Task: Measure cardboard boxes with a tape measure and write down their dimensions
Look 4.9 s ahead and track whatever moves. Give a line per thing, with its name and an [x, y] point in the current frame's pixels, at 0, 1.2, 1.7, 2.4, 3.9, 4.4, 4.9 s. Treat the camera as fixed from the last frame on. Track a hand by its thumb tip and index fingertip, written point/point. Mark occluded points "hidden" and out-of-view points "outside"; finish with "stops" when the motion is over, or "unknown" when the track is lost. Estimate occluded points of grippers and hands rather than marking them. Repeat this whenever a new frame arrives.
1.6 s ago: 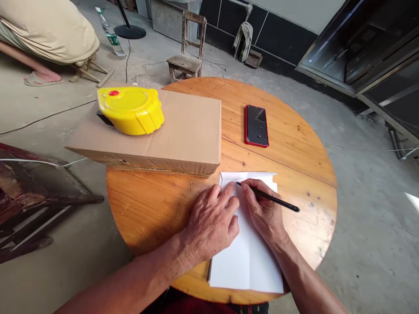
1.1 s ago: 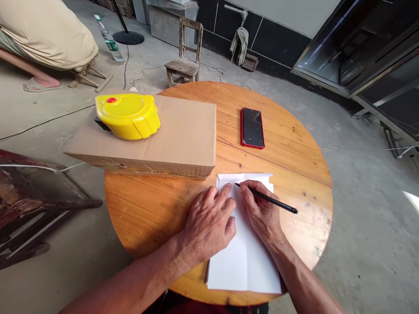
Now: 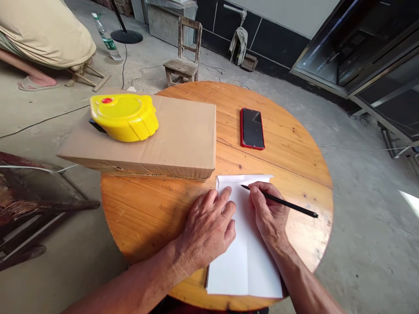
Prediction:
black pen: [280, 201] [269, 198] stops
left hand: [228, 219]/[230, 213] [231, 217]/[234, 203] unknown
right hand: [253, 187]/[249, 188] [244, 187]/[240, 189] stops

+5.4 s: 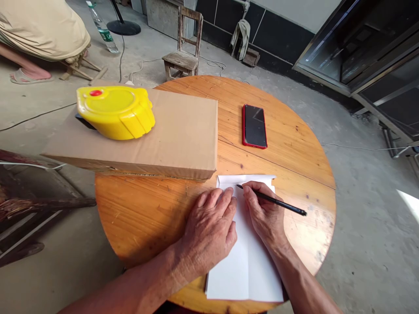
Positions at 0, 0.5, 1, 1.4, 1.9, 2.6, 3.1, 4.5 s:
black pen: [272, 200] [271, 200] [270, 200] [270, 200] [275, 200] [274, 201] [280, 201] [287, 201]
right hand: [245, 189]/[242, 189] [245, 189]/[242, 189] [244, 189]/[241, 190] [244, 190]/[242, 191] [249, 188]/[245, 191] [248, 189]/[245, 190] [253, 187]/[249, 190] [258, 186]/[254, 191]

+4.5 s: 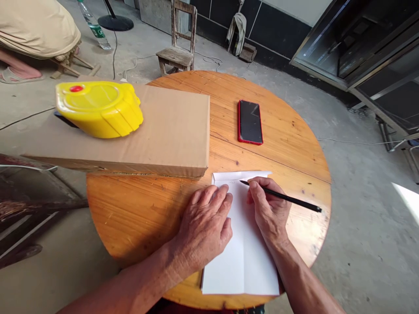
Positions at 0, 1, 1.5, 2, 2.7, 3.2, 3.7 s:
black pen: [281, 196] [297, 199] [268, 222] [255, 222] stops
brown cardboard box: [132, 134] [132, 134] [132, 134] [132, 134] [132, 134] [144, 142] [148, 139]
left hand: [226, 216]/[232, 198] [226, 217]/[232, 197] [226, 218]/[234, 202] [225, 229]/[232, 211] [133, 271]/[143, 238] [28, 160]/[23, 126] [35, 170]/[63, 137]
right hand: [253, 182]/[249, 187] [267, 180]/[262, 180] [266, 208]/[255, 197] [283, 222]/[258, 200] [266, 221]/[246, 203] [221, 184]/[227, 158] [205, 161]/[224, 129]

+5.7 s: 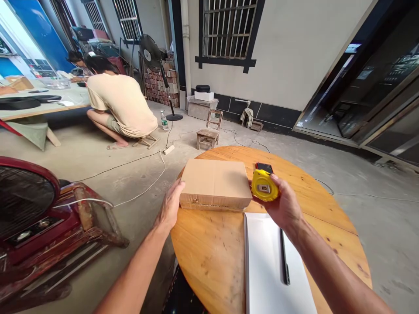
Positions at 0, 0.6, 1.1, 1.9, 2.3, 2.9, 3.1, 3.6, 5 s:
yellow tape measure: [264, 184] [272, 237] outside [313, 246] [290, 194] [282, 193] [282, 193] [282, 193] outside
brown cardboard box: [215, 184] [210, 194] stops
left hand: [181, 182]/[185, 175] [185, 208]/[183, 197] outside/[225, 295] [163, 190]/[163, 198] [177, 178]/[167, 190] [178, 179]/[172, 187] [178, 179]/[177, 176] [180, 178]/[179, 169] [186, 207]/[182, 180]
right hand: [272, 175]/[262, 174] [279, 230]/[256, 215] outside [313, 268]/[291, 225] [283, 198]/[273, 189] [276, 199]/[264, 194] [275, 199]/[263, 193] [275, 199]/[264, 194] [275, 286]/[260, 290]

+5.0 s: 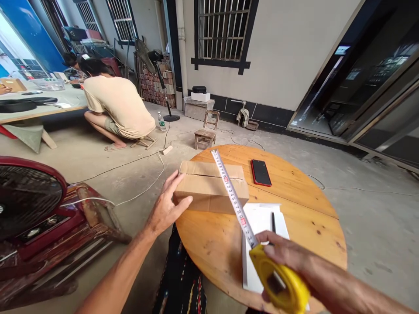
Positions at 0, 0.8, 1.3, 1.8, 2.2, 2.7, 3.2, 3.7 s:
yellow tape measure: [280, 279] [222, 289] [225, 297] [255, 221] [252, 189] [224, 260] [213, 285] [217, 284]
brown cardboard box: [211, 186] [212, 187] [213, 188] [208, 190] [204, 191] [207, 189] stops
right hand: [261, 243]/[252, 253] [226, 241]/[198, 264] [231, 254]/[210, 263] [258, 207]/[252, 201] [253, 173]/[247, 176] [224, 225]/[205, 241] [220, 240]/[201, 250] [222, 243]/[206, 249]

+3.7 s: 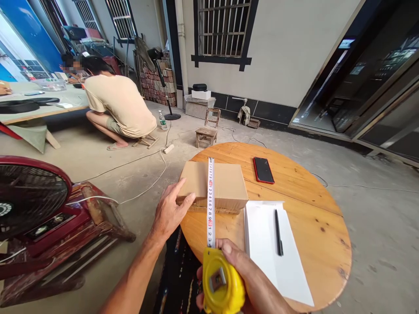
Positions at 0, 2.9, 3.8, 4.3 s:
yellow tape measure: [223, 281] [264, 285] [207, 170] [210, 172]
left hand: [192, 193]/[186, 179] [164, 202]/[164, 193] [197, 201]/[195, 185] [258, 249]/[267, 242]
right hand: [226, 240]/[211, 247] [266, 301]/[248, 269] [204, 182]/[201, 165] [290, 223]/[277, 223]

